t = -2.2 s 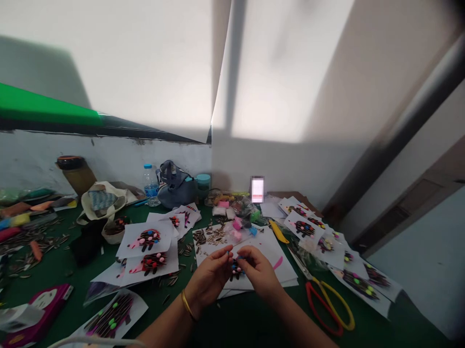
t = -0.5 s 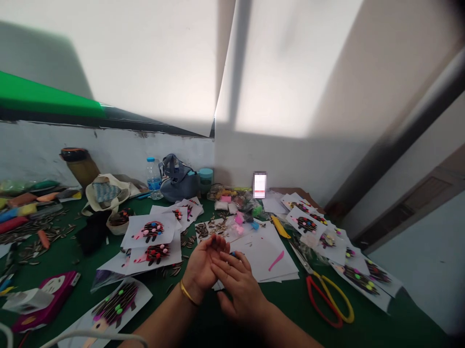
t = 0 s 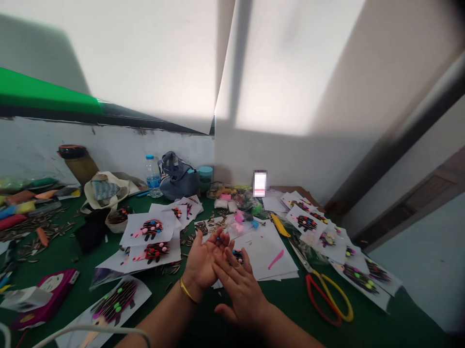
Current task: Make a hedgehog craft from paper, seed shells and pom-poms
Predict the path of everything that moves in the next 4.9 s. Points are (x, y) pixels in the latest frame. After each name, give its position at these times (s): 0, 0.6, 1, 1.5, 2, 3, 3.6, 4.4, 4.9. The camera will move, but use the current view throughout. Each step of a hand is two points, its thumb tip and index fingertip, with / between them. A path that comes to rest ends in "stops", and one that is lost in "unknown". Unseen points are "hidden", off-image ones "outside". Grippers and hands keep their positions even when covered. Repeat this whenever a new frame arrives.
small lump of blue clay: (218, 241) (219, 244) (222, 247) (220, 256) (226, 254) hidden hidden hidden hidden
left hand: (205, 230)/(221, 230) (205, 233)/(225, 231) (209, 238)/(226, 237) (207, 243)/(223, 241) (213, 245)/(228, 244) (216, 242)/(216, 242) stops
right hand: (214, 305)/(215, 261) (215, 314)/(211, 266) (217, 326)/(210, 273) (216, 335)/(209, 279) (223, 285)/(215, 282) (250, 252)/(246, 251) (249, 252)/(245, 250) stops

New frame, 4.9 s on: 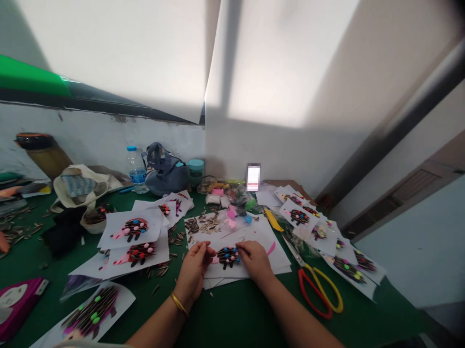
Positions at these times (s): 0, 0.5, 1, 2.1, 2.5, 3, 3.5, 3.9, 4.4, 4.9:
left hand: (208, 243)/(209, 242) (209, 245)/(209, 250) (224, 259)/(221, 261) (228, 266)/(231, 277) (229, 265)/(230, 271) (215, 253)/(219, 258) stops
right hand: (241, 249)/(236, 246) (247, 248)/(241, 242) (242, 256)/(236, 250) (232, 270)/(226, 265) (232, 270)/(226, 264) (245, 253)/(243, 251) (238, 254)/(235, 254) (238, 255)/(235, 254) (241, 259)/(234, 255) (240, 259)/(234, 255)

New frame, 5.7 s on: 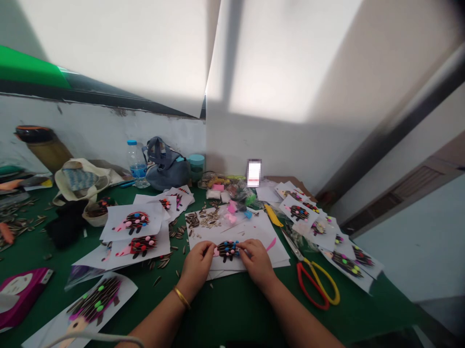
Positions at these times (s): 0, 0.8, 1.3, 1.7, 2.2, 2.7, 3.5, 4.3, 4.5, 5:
small lump of blue clay: hidden hidden (228, 250) (241, 247) hidden hidden hidden hidden hidden (230, 254)
left hand: (214, 245)/(217, 249) (215, 246)/(217, 250) (228, 254)/(226, 252) (227, 253)/(229, 252) (218, 238)/(219, 239) (214, 237)/(215, 234) (232, 251)/(232, 260) (233, 255)/(233, 263) (233, 255)/(233, 266) (232, 255)/(234, 254)
right hand: (241, 249)/(235, 246) (238, 243)/(235, 242) (235, 251)/(232, 250) (244, 249)/(241, 245) (242, 240)/(238, 239) (242, 240)/(239, 235) (232, 256)/(229, 255) (233, 259)/(229, 257) (233, 260)/(230, 259) (236, 256)/(227, 249)

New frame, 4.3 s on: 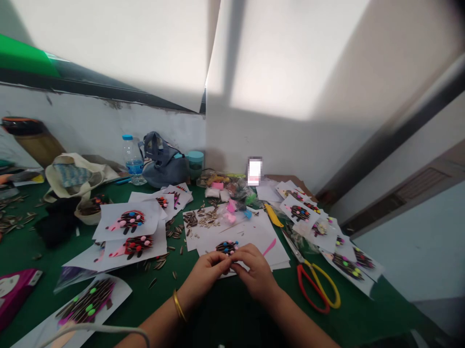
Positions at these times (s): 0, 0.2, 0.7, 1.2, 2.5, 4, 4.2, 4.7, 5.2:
small lump of blue clay: hidden hidden (229, 258) hidden (242, 263) (243, 252) (232, 268) hidden hidden
left hand: (232, 259)/(233, 267) (232, 259)/(232, 271) (231, 260)/(233, 257) (233, 261)/(230, 276) (185, 248)/(190, 251) (209, 269)/(212, 259) (231, 272)/(232, 275) (213, 249)/(239, 252) (205, 245)/(241, 246)
right hand: (232, 264)/(228, 261) (232, 264)/(229, 263) (235, 261)/(226, 253) (235, 267)/(229, 264) (247, 262)/(243, 264) (245, 253)/(244, 251) (237, 270)/(233, 262) (219, 303)/(217, 263) (222, 329)/(221, 259)

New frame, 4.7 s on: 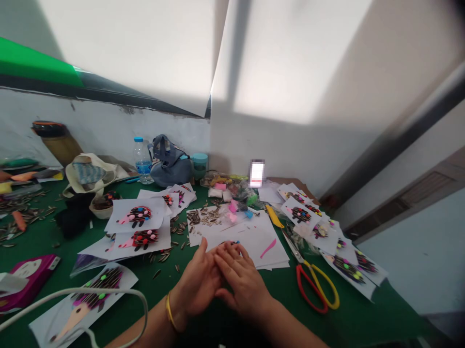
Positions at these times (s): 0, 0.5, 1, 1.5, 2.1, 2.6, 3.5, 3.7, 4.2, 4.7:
left hand: (213, 240)/(237, 245) (206, 237)/(239, 240) (201, 235)/(233, 236) (206, 237)/(238, 242) (209, 236)/(240, 240) (204, 234)/(235, 238) (231, 272)/(235, 276) (232, 271)/(237, 277) (228, 269)/(229, 278) (228, 268)/(229, 274)
right hand: (217, 290)/(216, 254) (218, 311)/(220, 250) (216, 331)/(212, 263) (217, 312)/(219, 253) (215, 320)/(215, 256) (214, 299)/(217, 250) (230, 274)/(224, 267) (231, 273)/(224, 268) (228, 275)/(225, 268) (233, 271)/(227, 266)

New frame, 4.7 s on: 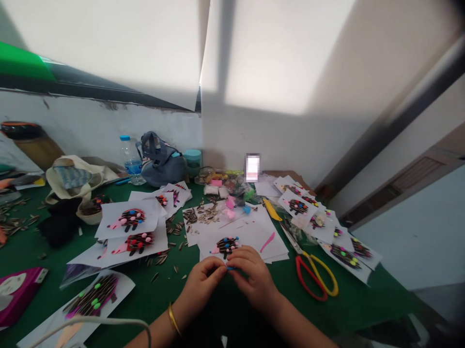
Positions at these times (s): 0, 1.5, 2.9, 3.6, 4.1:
small lump of blue clay: (228, 268) (227, 270) (236, 267) (217, 255) (216, 255)
left hand: (228, 268)/(228, 273) (226, 272)/(225, 271) (223, 266)/(222, 270) (210, 243)/(223, 245) (197, 240)/(223, 234)
right hand: (233, 270)/(226, 266) (233, 270)/(224, 265) (232, 270)/(234, 267) (211, 299)/(202, 281) outside/(197, 272)

